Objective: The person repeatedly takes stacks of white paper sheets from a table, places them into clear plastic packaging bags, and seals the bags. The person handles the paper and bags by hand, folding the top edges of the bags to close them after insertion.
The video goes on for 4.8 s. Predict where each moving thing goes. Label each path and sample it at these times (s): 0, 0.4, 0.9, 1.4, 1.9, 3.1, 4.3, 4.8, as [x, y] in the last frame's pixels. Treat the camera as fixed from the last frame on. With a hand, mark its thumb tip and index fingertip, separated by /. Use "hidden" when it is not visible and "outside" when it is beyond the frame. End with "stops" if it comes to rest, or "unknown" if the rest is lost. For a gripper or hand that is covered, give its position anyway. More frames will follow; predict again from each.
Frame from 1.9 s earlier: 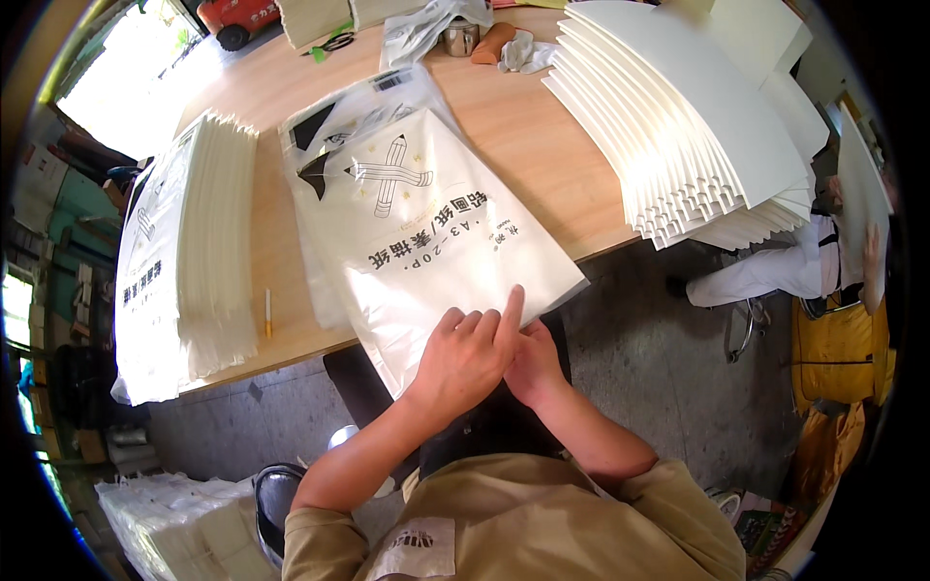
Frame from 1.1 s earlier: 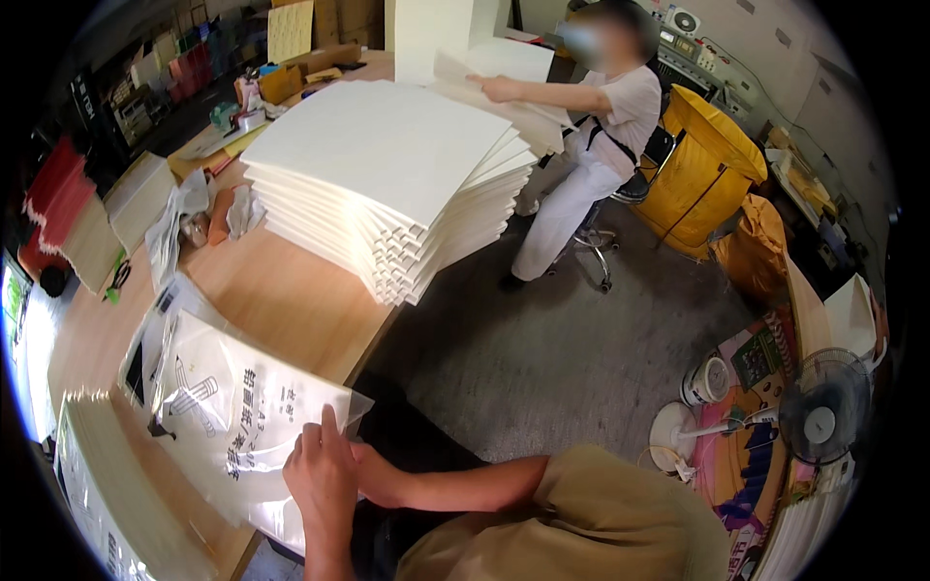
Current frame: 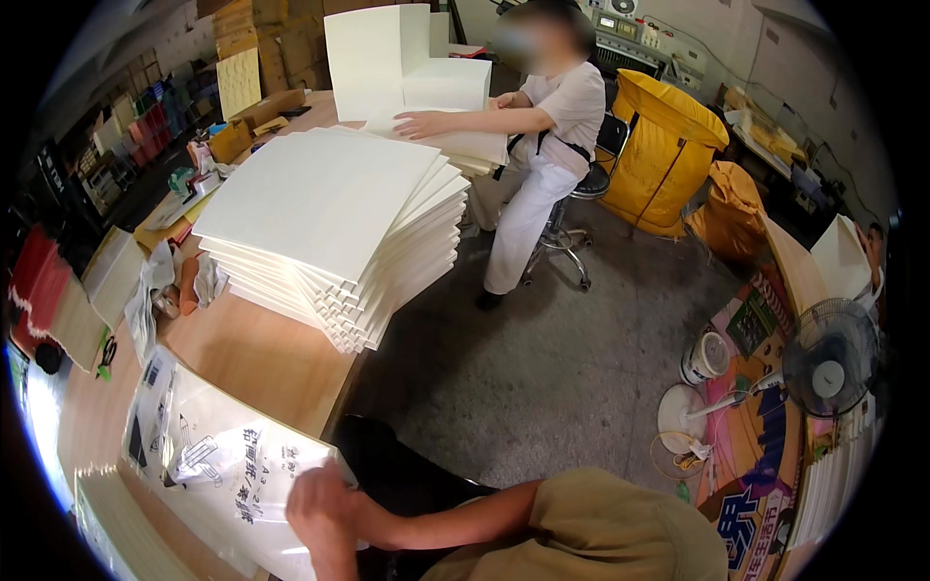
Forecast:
printed plastic bag filled with paper: [232, 462] [245, 466] [248, 446] [236, 445] [230, 436] hidden hidden hidden
clear printed plastic bag: [145, 407] [145, 407] [145, 407] [145, 407] [145, 407] [145, 407] [145, 407] [183, 501]
left hand: [328, 475]/[326, 458] [352, 470]/[353, 455] [323, 552]/[290, 541] outside outside unknown
right hand: [319, 519]/[309, 509] [327, 523]/[315, 507] [314, 500]/[307, 492] [308, 491]/[300, 472] [298, 479]/[283, 453] outside/[154, 576] [311, 487]/[294, 472] [299, 506]/[269, 479]

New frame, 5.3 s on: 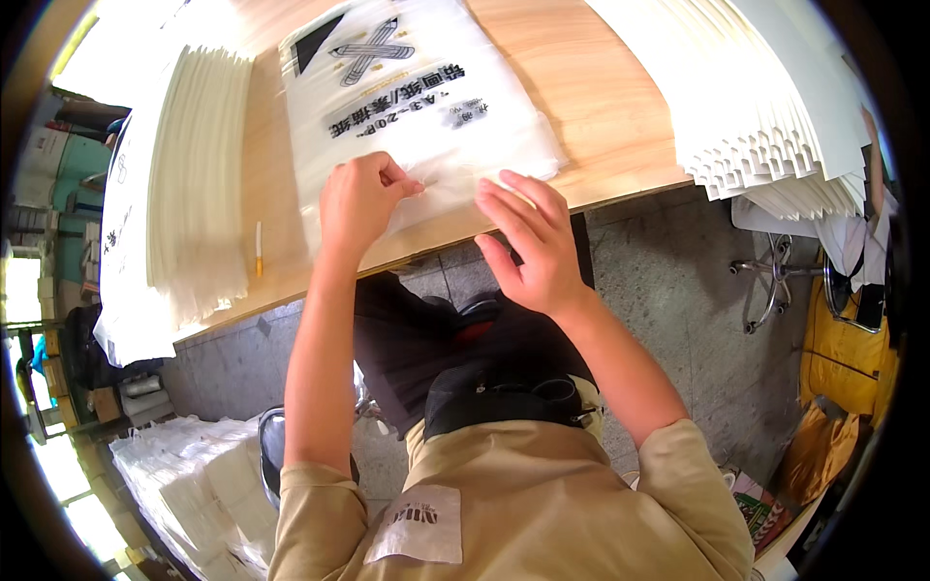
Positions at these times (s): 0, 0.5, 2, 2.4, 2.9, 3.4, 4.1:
clear printed plastic bag: [410, 116] [395, 106] [411, 94] [391, 97] [394, 100] [390, 99] [380, 81]
left hand: [416, 187]/[397, 189] [415, 168]/[394, 173] [392, 162]/[395, 164] [397, 151]/[392, 160] [393, 144]/[393, 151] [415, 157]/[406, 166] [390, 110]/[379, 120]
right hand: [481, 236]/[483, 194] [441, 187]/[420, 167] [432, 181]/[422, 173] [444, 176]/[445, 178] [458, 231]/[441, 211] [462, 198]/[450, 175] [454, 197]/[454, 133]

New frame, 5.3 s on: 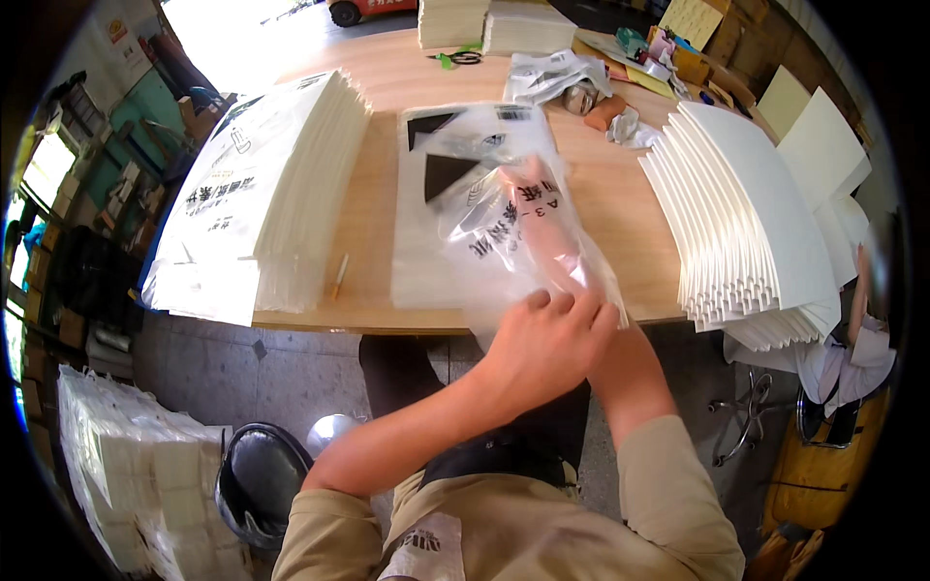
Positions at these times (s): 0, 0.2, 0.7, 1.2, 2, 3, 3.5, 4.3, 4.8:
clear printed plastic bag: [516, 225] [548, 233] [543, 207] [540, 188] [544, 230] [512, 208] [487, 192] stops
left hand: [583, 332]/[588, 318] [601, 348]/[602, 338] [591, 358]/[582, 352] [567, 338]/[557, 335] [489, 283]/[491, 292] [441, 238]/[442, 245] [464, 231]/[457, 209] [749, 309]/[782, 281] [760, 274]/[770, 270]
right hand: [523, 149]/[527, 127] [520, 148]/[529, 126] [508, 123]/[535, 95] [487, 122]/[518, 92] [514, 141]/[500, 137] [506, 244]/[513, 210] [857, 312]/[848, 304] [814, 271]/[815, 271] [835, 235]/[833, 241]

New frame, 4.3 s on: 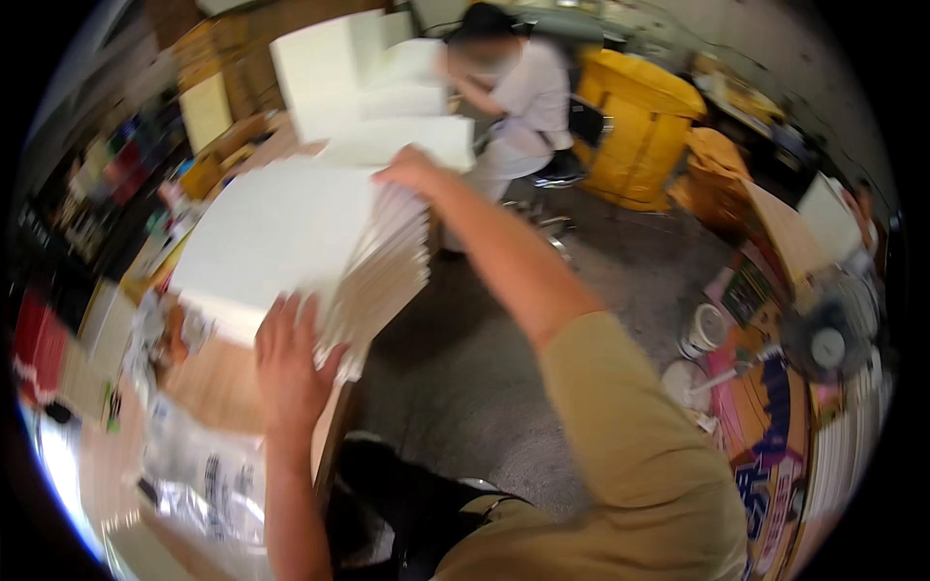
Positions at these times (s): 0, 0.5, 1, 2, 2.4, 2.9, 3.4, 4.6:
bundle of white paper sheets: [283, 240] [274, 231] [268, 235] [198, 413] [183, 466] [195, 460] [261, 483] [226, 542]
left hand: [334, 344]/[311, 299] [300, 323]/[299, 307] [319, 319]/[317, 308] [202, 506]/[191, 494] [238, 557]/[218, 539] [210, 547]/[204, 525] [234, 546]/[228, 530] outside/[210, 545]
right hand: [374, 180]/[382, 170] [346, 139]/[351, 144] [338, 176]/[335, 171] [351, 413]/[332, 363] [340, 460]/[308, 416] [360, 455]/[330, 415] [377, 444]/[352, 404] [366, 511]/[348, 526]

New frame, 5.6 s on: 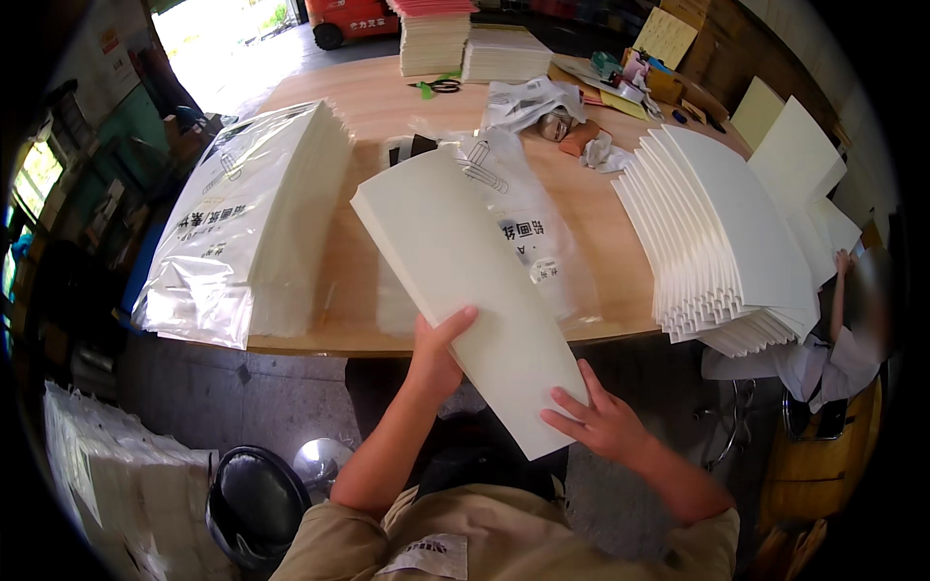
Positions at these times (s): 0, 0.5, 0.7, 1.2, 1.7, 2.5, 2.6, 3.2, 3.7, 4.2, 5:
clear printed plastic bag: [520, 225] [520, 225] [520, 225] [520, 225] [520, 225] [520, 225] [520, 225] [520, 225] [514, 249] [516, 246] [538, 232]
bundle of white paper sheets: [472, 290] [455, 293] [482, 320] [538, 311] [553, 297] [611, 255] [617, 255] [736, 266] [715, 287] [647, 360] [585, 376]
left hand: [470, 305]/[470, 285] [412, 287]/[413, 271] [407, 267]/[418, 261] [453, 242]/[458, 235] [511, 231]/[508, 226] [566, 186]/[560, 183] [575, 180]/[567, 183] [507, 372]/[510, 341] [497, 331]/[480, 329] [497, 318]/[500, 308] [502, 312]/[537, 271]
right hand: [584, 411]/[544, 411] [599, 416]/[642, 353] [585, 423]/[641, 413] [620, 395]/[636, 400] [635, 378]/[632, 364] [666, 357]/[665, 335] [673, 354]/[673, 337] [741, 389]/[736, 359] [717, 438]/[713, 416] [681, 476]/[682, 454] [644, 482]/[656, 464]

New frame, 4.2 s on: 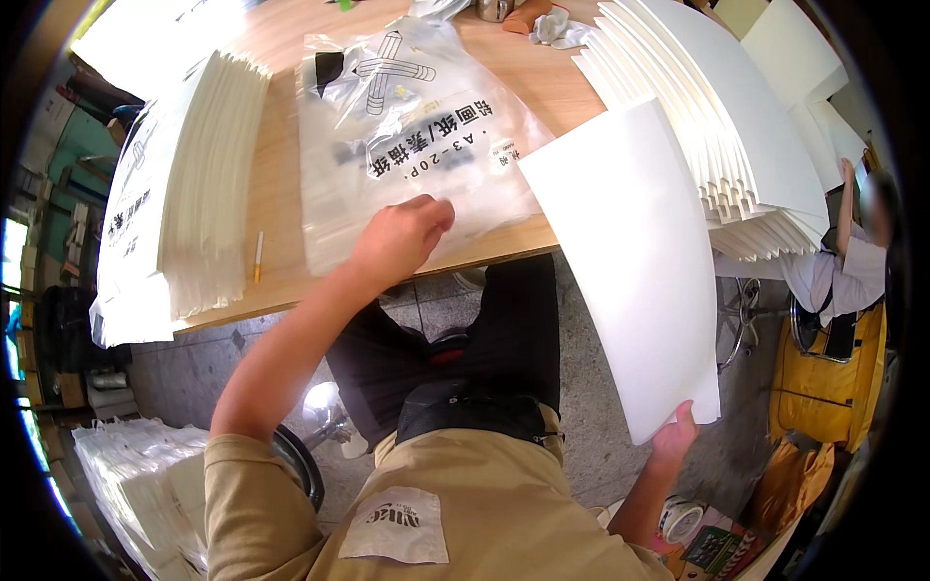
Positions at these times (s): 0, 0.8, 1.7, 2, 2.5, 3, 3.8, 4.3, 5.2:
clear printed plastic bag: [424, 142] [433, 117] [461, 104] [460, 110] [495, 118] [462, 173] [390, 155] [410, 148] [408, 179]
bundle of white paper sheets: [639, 261] [570, 283] [545, 287] [539, 289] [553, 244] [496, 208] [441, 162] [449, 174] [439, 196]
left hand: [443, 232]/[445, 220] [437, 228]/[469, 169] [452, 208]/[515, 138] [448, 217]/[508, 148] [463, 264]/[527, 209] [564, 362]/[625, 317] [484, 340]/[524, 292] [445, 332]/[479, 281] [509, 296]/[515, 271]
right hand: [688, 402]/[688, 374] [647, 404]/[660, 382] [644, 419]/[648, 404] [632, 420]/[640, 411] [630, 400]/[643, 379] [597, 348]/[612, 324] [503, 235]/[529, 213] [559, 231]/[561, 209] [507, 264]/[504, 240]

